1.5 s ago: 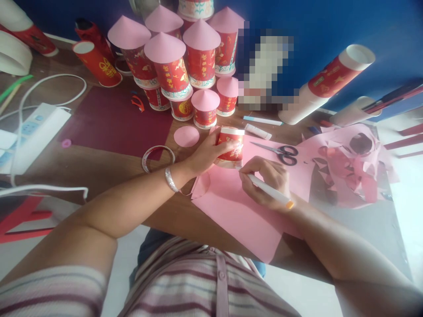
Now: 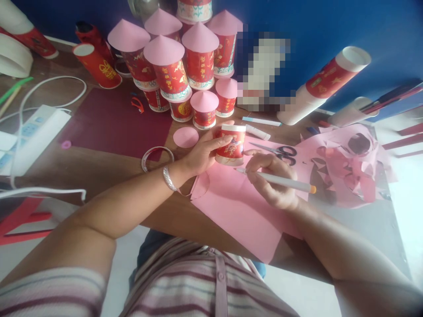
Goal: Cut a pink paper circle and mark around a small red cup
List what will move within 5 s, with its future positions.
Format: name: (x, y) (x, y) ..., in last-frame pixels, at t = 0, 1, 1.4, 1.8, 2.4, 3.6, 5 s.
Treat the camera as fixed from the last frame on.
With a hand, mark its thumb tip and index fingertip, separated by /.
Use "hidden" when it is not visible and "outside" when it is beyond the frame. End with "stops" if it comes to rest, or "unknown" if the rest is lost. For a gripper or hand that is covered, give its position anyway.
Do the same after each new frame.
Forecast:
white pen with orange end: (279, 180) (271, 189) (270, 188) (269, 187) (268, 187) stops
left hand: (234, 134)/(236, 132) (243, 142)/(232, 145) (242, 142)/(233, 145) (240, 143)/(234, 146) (240, 143)/(237, 152) (240, 144)/(236, 151) (242, 147)/(233, 146)
right hand: (250, 172)/(251, 178) (245, 173)/(242, 179) (247, 170)/(244, 177) (247, 168)/(246, 176) (245, 169)/(245, 176) (245, 169)/(244, 175) (242, 171)/(240, 176)

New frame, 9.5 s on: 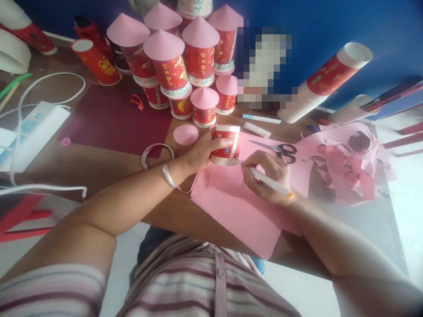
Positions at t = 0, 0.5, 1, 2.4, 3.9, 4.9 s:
left hand: (238, 141)/(233, 144) (238, 140)/(232, 142) (239, 142)/(233, 141) (240, 142)/(233, 142) (234, 131)/(236, 132) (243, 141)/(236, 141)

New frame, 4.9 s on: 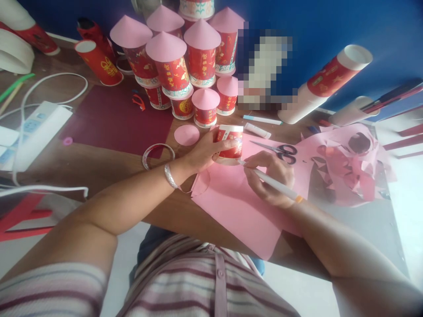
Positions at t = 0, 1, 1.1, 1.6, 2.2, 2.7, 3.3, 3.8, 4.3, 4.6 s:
white pen with orange end: (274, 183) (268, 188) (267, 187) (267, 186) (266, 186) stops

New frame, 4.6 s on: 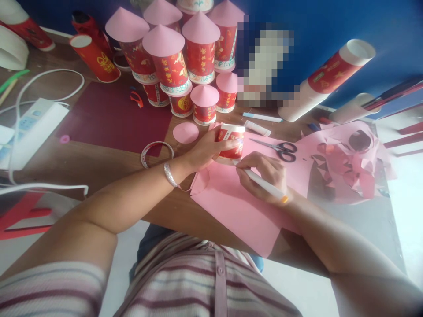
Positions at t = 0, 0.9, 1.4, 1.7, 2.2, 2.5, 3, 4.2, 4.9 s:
right hand: (240, 165)/(239, 171) (243, 163)/(241, 168) (243, 164)/(240, 167) (243, 164)/(240, 166) (245, 161)/(243, 165) stops

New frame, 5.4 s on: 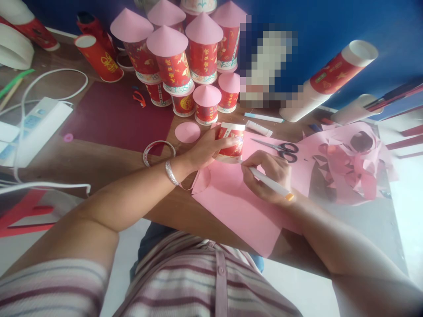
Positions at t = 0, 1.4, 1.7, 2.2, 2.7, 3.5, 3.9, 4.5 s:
white pen with orange end: (268, 182) (265, 183) (263, 183) (267, 183) (282, 174) (276, 178) (272, 183) (267, 184)
right hand: (247, 164)/(244, 170) (243, 165)/(242, 172) (241, 167)/(241, 173) (241, 169)/(241, 175) (251, 163)/(253, 167) (249, 168)/(248, 172) (248, 164)/(246, 170) (245, 166)/(242, 170)

